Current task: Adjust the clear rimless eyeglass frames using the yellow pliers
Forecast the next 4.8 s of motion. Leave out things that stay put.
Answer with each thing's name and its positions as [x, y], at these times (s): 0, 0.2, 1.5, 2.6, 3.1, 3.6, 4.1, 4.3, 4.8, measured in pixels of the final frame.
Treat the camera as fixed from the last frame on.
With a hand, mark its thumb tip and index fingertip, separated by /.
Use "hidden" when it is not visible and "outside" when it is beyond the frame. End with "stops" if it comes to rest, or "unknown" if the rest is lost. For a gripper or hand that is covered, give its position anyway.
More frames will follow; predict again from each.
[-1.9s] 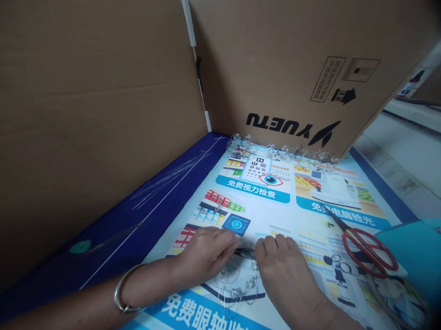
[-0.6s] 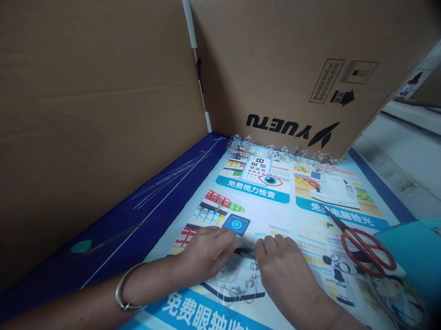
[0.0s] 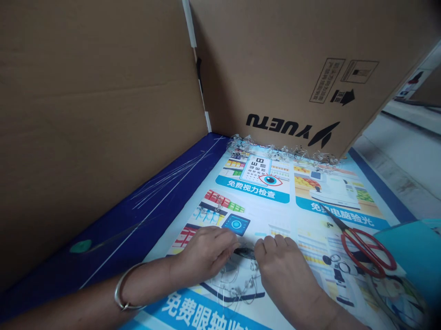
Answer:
yellow-handled pliers: [251, 254] [253, 255] [254, 269] [247, 273] [245, 277] [242, 281] [242, 290] [243, 287] [248, 273]
clear rimless wire frames: [238, 280] [237, 279] [232, 280] [231, 274] [228, 273] [226, 277] [222, 279] [221, 276] [221, 268]
left hand: [233, 244]/[232, 251] [233, 244]/[232, 251] [233, 246]/[235, 251] [232, 239]/[232, 244] [235, 240]/[234, 245] [235, 245]/[235, 250] [237, 252]/[234, 255] [235, 243]/[232, 250] [232, 232]/[228, 241]
right hand: [267, 256]/[261, 255] [270, 256]/[263, 254] [269, 262]/[259, 258] [258, 268]/[244, 253] [255, 268]/[241, 256] [251, 269]/[238, 260] [251, 275]/[238, 266] [252, 271]/[238, 263] [258, 262]/[243, 255]

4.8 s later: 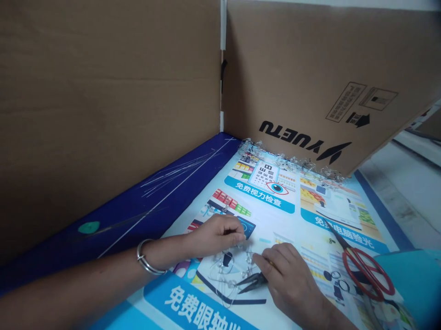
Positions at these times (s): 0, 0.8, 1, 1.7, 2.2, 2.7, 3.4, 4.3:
yellow-handled pliers: [258, 279] [267, 255] [266, 257] [267, 258] stops
clear rimless wire frames: [234, 270] [240, 275] stops
left hand: [246, 235]/[241, 244] [245, 243]/[243, 250] [245, 245]/[247, 248] [245, 247]/[247, 253] [246, 248]/[250, 253] [245, 251]/[251, 256] [244, 256]/[248, 263] [247, 249]/[250, 254]
right hand: [269, 268]/[253, 259] [278, 254]/[269, 243] [277, 257]/[268, 247] [276, 262]/[266, 251] [276, 261]/[266, 250] [276, 263]/[267, 255] [274, 264]/[269, 265] [275, 265]/[267, 259]

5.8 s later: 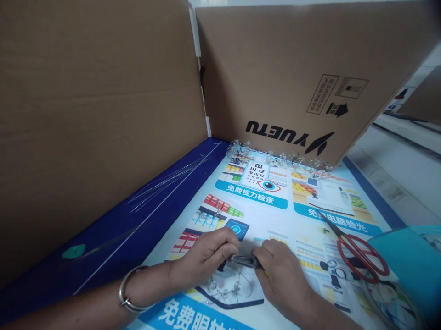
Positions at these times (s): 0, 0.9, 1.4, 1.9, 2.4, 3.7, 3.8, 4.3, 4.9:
left hand: [235, 245]/[235, 256] [232, 230]/[233, 244] [232, 240]/[233, 249] [234, 245]/[234, 253] [234, 249]/[235, 255] [237, 249]/[236, 256] [237, 246]/[236, 255] [238, 247]/[235, 258] [237, 241]/[236, 251]

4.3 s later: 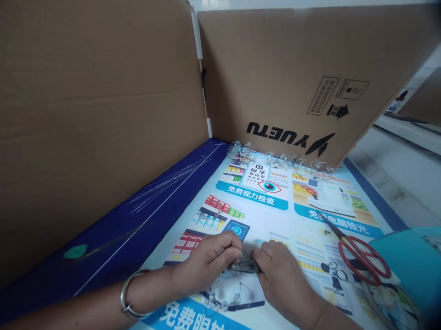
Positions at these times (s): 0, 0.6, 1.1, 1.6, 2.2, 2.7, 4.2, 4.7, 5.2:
yellow-handled pliers: [252, 267] [254, 259] [257, 252] [257, 253] [256, 253] [256, 254] [256, 255] [256, 255] [277, 242]
clear rimless wire frames: [230, 289] [229, 281] [232, 272] stops
left hand: [239, 248]/[237, 259] [239, 242]/[237, 252] [236, 234]/[238, 239] [237, 239]/[238, 246] [239, 243]/[237, 249] [238, 246]/[240, 249] [237, 245]/[241, 246] stops
right hand: [261, 268]/[254, 267] [262, 262]/[256, 260] [263, 257]/[255, 251] [262, 257]/[255, 251] [262, 258]/[255, 254] [262, 259]/[254, 255] [261, 260]/[254, 254] [261, 259]/[254, 255] [273, 245]/[268, 237]

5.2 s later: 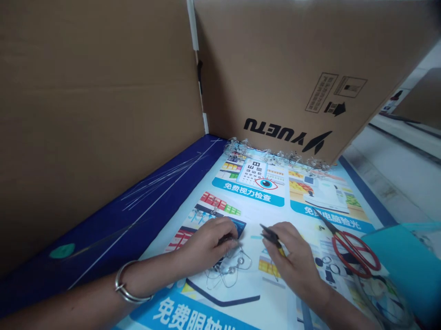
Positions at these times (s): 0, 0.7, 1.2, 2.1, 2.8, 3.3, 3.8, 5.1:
yellow-handled pliers: [273, 237] [292, 228] [299, 268] [295, 266] [298, 266] [293, 263] [286, 259] [269, 256]
clear rimless wire frames: [227, 266] [232, 265] [235, 258] [235, 259] [235, 258] [236, 258] [236, 258] [232, 247]
left hand: [235, 240]/[236, 241] [237, 239]/[237, 242] [232, 230]/[234, 235] [236, 231]/[234, 236] [234, 232]/[234, 236] [235, 230]/[234, 236] [233, 231]/[234, 235] [243, 259]/[238, 274]
right hand: [268, 241]/[264, 233] [286, 234]/[285, 228] [307, 275]/[311, 273] [316, 270]/[312, 276] [319, 266]/[314, 274] [315, 269]/[309, 272] [307, 266]/[301, 270] [267, 261]/[265, 263]

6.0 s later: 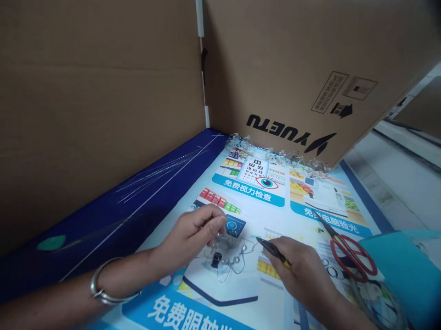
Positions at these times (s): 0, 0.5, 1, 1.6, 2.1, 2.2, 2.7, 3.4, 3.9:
yellow-handled pliers: [272, 248] [261, 230] [262, 235] [262, 238] [269, 239] [267, 239] [264, 243] [262, 243] [259, 245]
clear rimless wire frames: [227, 257] [228, 257] [229, 260] [232, 263] [234, 264] [235, 265] [235, 265] [233, 268] [228, 267]
left hand: [224, 218]/[223, 230] [226, 229]/[230, 223] [225, 246]/[233, 236] [234, 254]/[236, 236] [235, 251]/[236, 238] [234, 251]/[236, 238] [233, 249]/[235, 244] [234, 238]/[238, 238] [228, 236]/[232, 230]
right hand: [269, 253]/[267, 254] [258, 234]/[259, 237] [259, 238]/[255, 233] [258, 239]/[256, 237] [259, 239]/[258, 245] [258, 240]/[258, 247] [254, 243]/[256, 253] [252, 245]/[259, 258] [251, 248]/[257, 259]

